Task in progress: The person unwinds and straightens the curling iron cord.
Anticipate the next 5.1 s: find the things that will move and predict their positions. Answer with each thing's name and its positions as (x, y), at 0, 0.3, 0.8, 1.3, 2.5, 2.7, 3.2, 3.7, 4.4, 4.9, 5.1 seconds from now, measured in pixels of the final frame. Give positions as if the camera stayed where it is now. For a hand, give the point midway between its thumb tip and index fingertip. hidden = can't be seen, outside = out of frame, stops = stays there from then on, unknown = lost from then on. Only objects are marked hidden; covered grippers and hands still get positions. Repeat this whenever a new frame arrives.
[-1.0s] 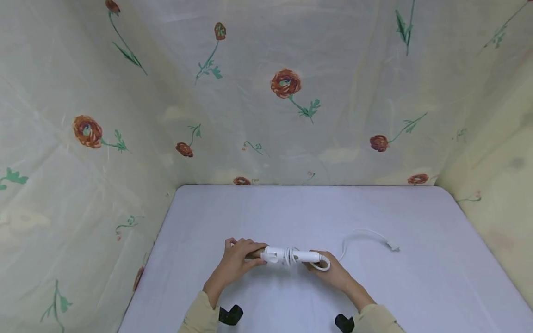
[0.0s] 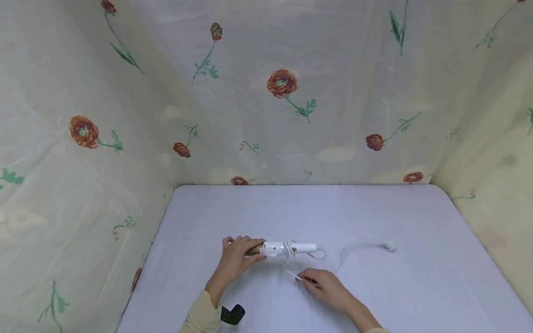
right hand: (306, 273) (309, 276) (312, 273) (316, 264) (320, 236) (320, 235) (317, 238) (315, 246) (308, 262) (299, 259) (296, 260)

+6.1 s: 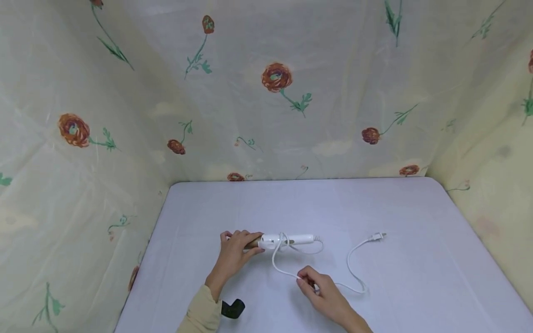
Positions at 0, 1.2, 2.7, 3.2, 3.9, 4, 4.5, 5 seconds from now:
right hand: (305, 273) (312, 254) (319, 222) (317, 226) (308, 246) (304, 248) (298, 248) (296, 255)

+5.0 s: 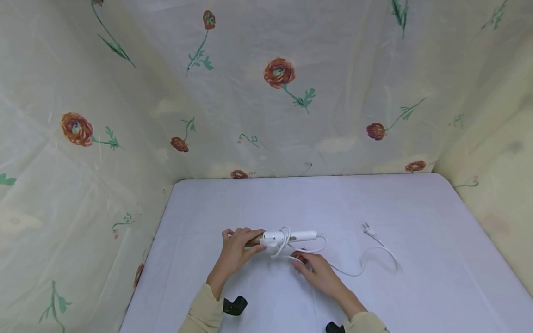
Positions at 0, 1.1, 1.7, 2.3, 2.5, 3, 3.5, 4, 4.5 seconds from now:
white curling iron with cord: (279, 239) (278, 239) (279, 241) (280, 244) (281, 246) (282, 248) (281, 250) (281, 248) (282, 244)
right hand: (300, 253) (308, 267) (313, 262) (318, 246) (320, 239) (322, 226) (321, 221) (320, 226) (319, 240)

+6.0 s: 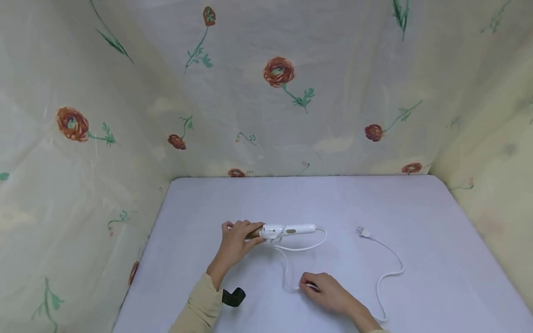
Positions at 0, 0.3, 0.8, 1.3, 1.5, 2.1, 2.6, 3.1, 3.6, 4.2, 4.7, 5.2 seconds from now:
white curling iron with cord: (277, 231) (276, 230) (274, 229) (273, 232) (273, 233) (273, 236) (275, 244) (274, 250) (274, 251) (275, 252) (275, 235) (275, 221)
left hand: (275, 228) (274, 226) (273, 225) (273, 228) (273, 229) (273, 231) (273, 237) (273, 242) (273, 244) (273, 245) (274, 231) (274, 219)
right hand: (308, 279) (308, 285) (309, 288) (318, 289) (318, 283) (316, 262) (319, 241) (325, 221) (325, 212) (323, 219) (321, 238) (314, 279)

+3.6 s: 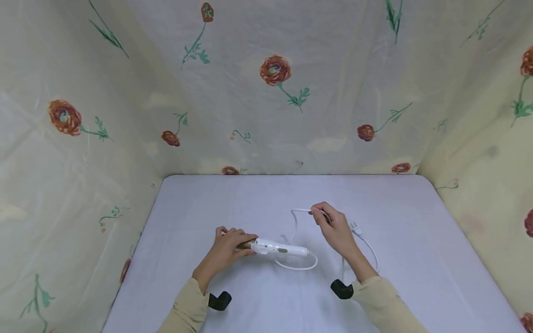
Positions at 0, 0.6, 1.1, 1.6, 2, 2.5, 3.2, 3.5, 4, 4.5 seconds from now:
white curling iron with cord: (269, 248) (270, 248) (270, 232) (269, 218) (267, 225) (260, 227) (260, 233) (259, 232) (257, 231) (260, 226)
left hand: (267, 241) (268, 242) (268, 228) (269, 217) (267, 222) (262, 224) (261, 228) (260, 228) (258, 228) (260, 222)
right hand: (319, 209) (316, 217) (314, 235) (308, 274) (311, 303) (353, 226) (342, 210) (341, 211) (342, 225) (329, 253)

